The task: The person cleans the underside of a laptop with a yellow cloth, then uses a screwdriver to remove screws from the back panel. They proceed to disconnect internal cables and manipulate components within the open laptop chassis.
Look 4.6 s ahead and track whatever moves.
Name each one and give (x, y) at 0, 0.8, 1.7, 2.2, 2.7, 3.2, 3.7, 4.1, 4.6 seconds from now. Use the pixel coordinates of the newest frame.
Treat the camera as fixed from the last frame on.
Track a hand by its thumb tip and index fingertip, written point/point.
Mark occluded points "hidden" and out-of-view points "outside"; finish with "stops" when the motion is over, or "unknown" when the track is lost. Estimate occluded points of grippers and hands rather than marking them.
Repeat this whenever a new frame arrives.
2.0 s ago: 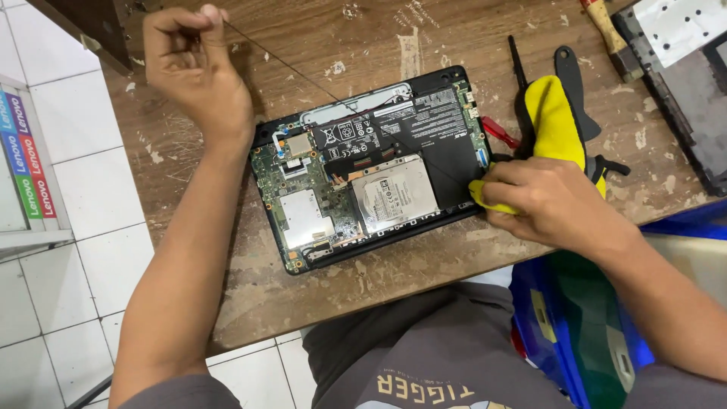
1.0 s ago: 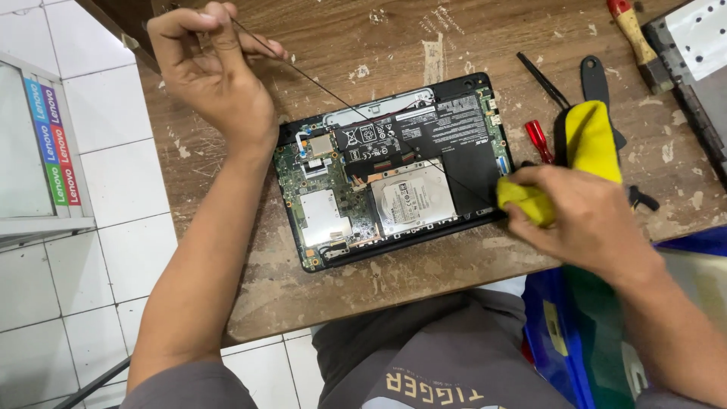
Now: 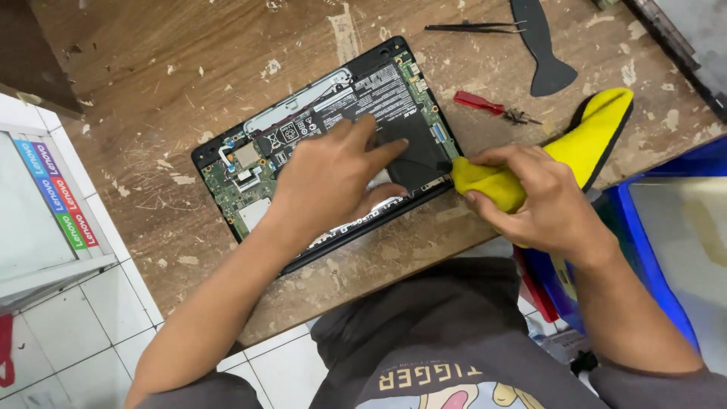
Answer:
yellow cloth: (568, 153) (567, 163) (559, 161) (557, 160) (558, 159) (540, 162) (474, 141) (473, 136) (518, 136)
thin black wire: (418, 162) (357, 204) (372, 154) (377, 177) (399, 192) (368, 146) (356, 178) (357, 180) (372, 176)
left hand: (405, 192)/(397, 143) (299, 236)/(202, 272) (314, 184)/(331, 89) (366, 197)/(331, 164) (380, 225)/(391, 222) (335, 151)/(347, 165) (338, 166)/(327, 200) stops
right hand: (470, 198)/(476, 165) (471, 194)/(482, 166) (467, 192)/(477, 166) (465, 192)/(475, 168) (466, 188)/(477, 163) (437, 195)/(442, 166) (385, 182)/(379, 164) (387, 182)/(382, 168) (425, 179)/(423, 160)

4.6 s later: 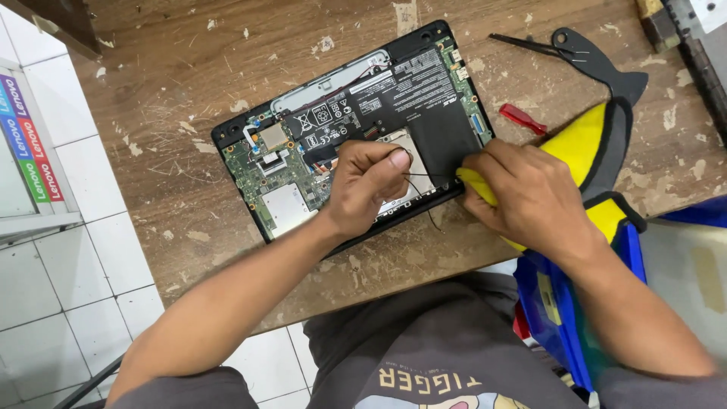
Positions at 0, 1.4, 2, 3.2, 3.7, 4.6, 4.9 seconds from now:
yellow cloth: (577, 159) (531, 146) (538, 154) (453, 220) (426, 216) (394, 222) (398, 224)
thin black wire: (423, 175) (416, 178) (416, 177) (356, 175) (340, 176) (313, 153) (233, 109)
left hand: (405, 164)/(375, 193) (406, 166)/(382, 198) (408, 166)/(383, 199) (344, 260)/(408, 192) (325, 247)/(386, 165) (313, 200)/(331, 121) (313, 186)/(324, 140)
right hand: (468, 186)/(470, 167) (442, 181)/(442, 157) (440, 184)/(440, 162) (416, 203)/(414, 181) (388, 194)/(384, 175) (355, 197)/(355, 170) (361, 197)/(364, 174)

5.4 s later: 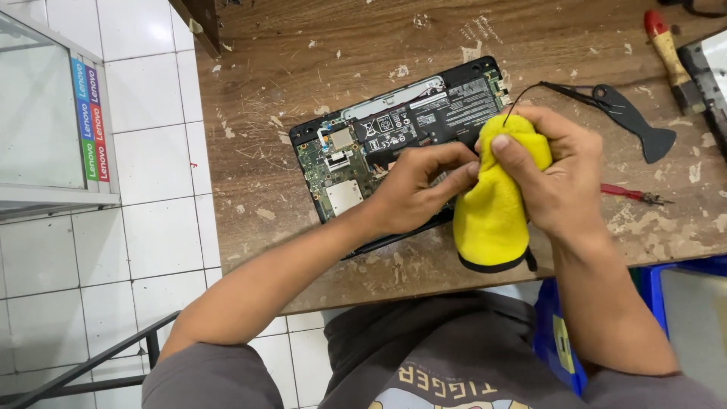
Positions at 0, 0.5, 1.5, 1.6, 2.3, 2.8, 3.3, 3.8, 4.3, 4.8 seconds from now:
yellow cloth: (495, 199) (601, 198) (512, 236) (511, 236) (541, 227) (527, 224) (569, 240) (686, 246) (569, 239) (536, 227)
thin black wire: (513, 105) (569, 168) (459, 228) (459, 227) (413, 121) (562, 144) (567, 201) (598, 211) (512, 237) (487, 201)
left hand: (479, 170)/(484, 176) (488, 205)/(478, 217) (475, 190)/(493, 184) (478, 189)/(487, 184) (296, 44)/(300, 37) (485, 185)/(473, 98) (507, 222)/(536, 189) (507, 200)/(475, 220) (514, 230)/(523, 210) (492, 215)/(504, 207)
right hand: (494, 137)/(494, 127) (676, 117)/(660, 121) (485, 201)/(484, 184) (483, 202)/(483, 184) (523, 203)/(525, 187) (541, 173)/(536, 169) (619, 186)/(612, 179) outside (570, 202)/(578, 184) (548, 184)/(552, 161)

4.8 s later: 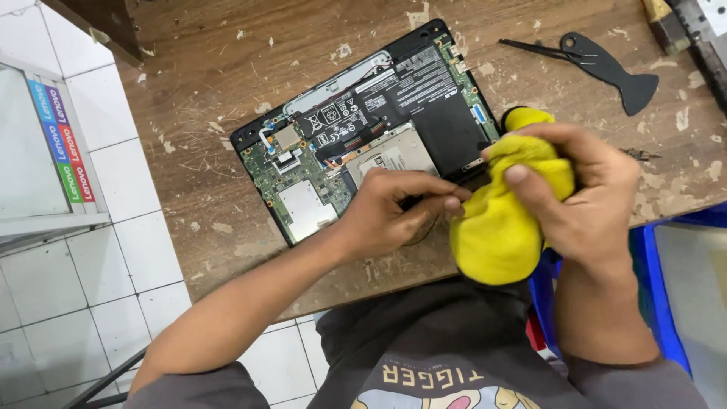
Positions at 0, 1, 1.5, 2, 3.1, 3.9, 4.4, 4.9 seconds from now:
yellow cloth: (502, 216) (509, 215) (659, 148) (714, 94) (616, 175) (576, 78) (521, 70) (498, 111)
thin black wire: (454, 187) (294, 136) (359, 169) (342, 218) (389, 169) (372, 193) stops
red screwdriver: (636, 155) (636, 155) (636, 155) (636, 155) (565, 105) (478, 5) hidden hidden
open black laptop: (366, 139) (366, 139) (366, 139) (366, 139) (375, 134) (393, 162) stops
left hand: (456, 206)/(468, 196) (269, 118)/(280, 110) (327, 100)/(327, 146) (320, 118)/(272, 131) (385, 126)/(357, 73) (294, 141)/(297, 166) (354, 115)/(344, 106) (332, 92)/(336, 92)
right hand: (509, 168)/(514, 139) (491, 158)/(495, 136) (649, 78)/(643, 81) (718, 13)/(710, 39) (574, 109)/(580, 93) (538, 30)/outside (467, 44)/(465, 26) (423, 109)/(403, 80)

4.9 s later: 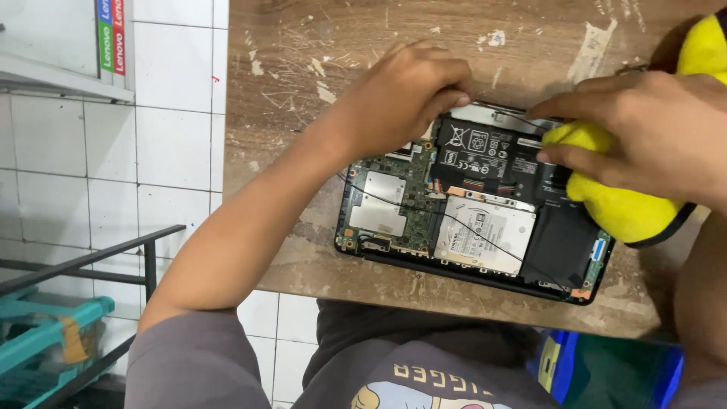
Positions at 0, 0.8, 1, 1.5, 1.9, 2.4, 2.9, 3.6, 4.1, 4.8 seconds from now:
yellow cloth: (630, 195) (604, 183) (605, 183) (603, 183) (603, 180) (602, 179) (602, 177) (602, 176) (602, 177) (665, 180)
left hand: (465, 99)/(467, 100) (418, 88)/(448, 95) (422, 118)/(440, 112) (425, 118)/(428, 113) (421, 95)/(423, 112) (392, 61)/(425, 76) (387, 82)/(409, 101) (408, 105)/(421, 107) (418, 112)/(418, 113) (413, 113)/(425, 105)
right hand: (543, 154)/(533, 110) (524, 139)/(525, 125) (527, 142)/(529, 128) (523, 141)/(528, 126) (520, 142)/(528, 126) (522, 117)/(542, 123) (524, 122)/(546, 129) (524, 116)/(542, 121) (525, 115)/(535, 119) (605, 156)/(603, 128)

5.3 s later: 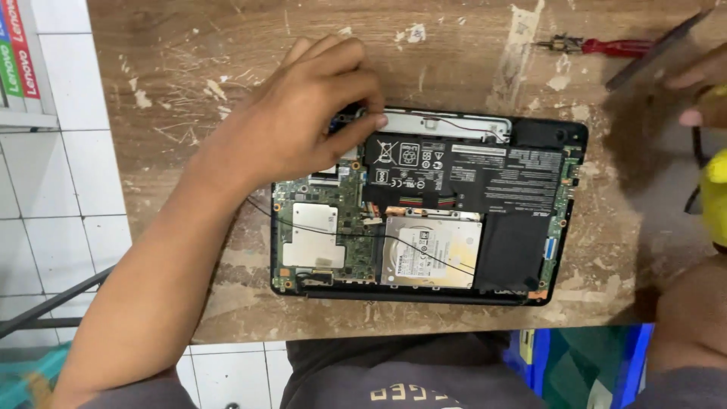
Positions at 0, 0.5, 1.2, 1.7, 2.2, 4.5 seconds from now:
yellow cloth: (713, 187) (701, 172) (638, 166) (657, 186) (651, 189) hidden
red screwdriver: (600, 47) (600, 47) (600, 47) (600, 47) (600, 47) (546, 79)
left hand: (384, 126)/(367, 123) (369, 108)/(349, 111) (282, 20)/(308, 58) (379, 163)/(364, 122) (397, 205)/(411, 118) (319, 103)/(349, 120)
right hand: (678, 165)/(668, 110) (615, 120)/(616, 95) (598, 147)/(585, 118) (590, 158)/(595, 136) (583, 150)/(601, 130) (550, 96)/(554, 68)

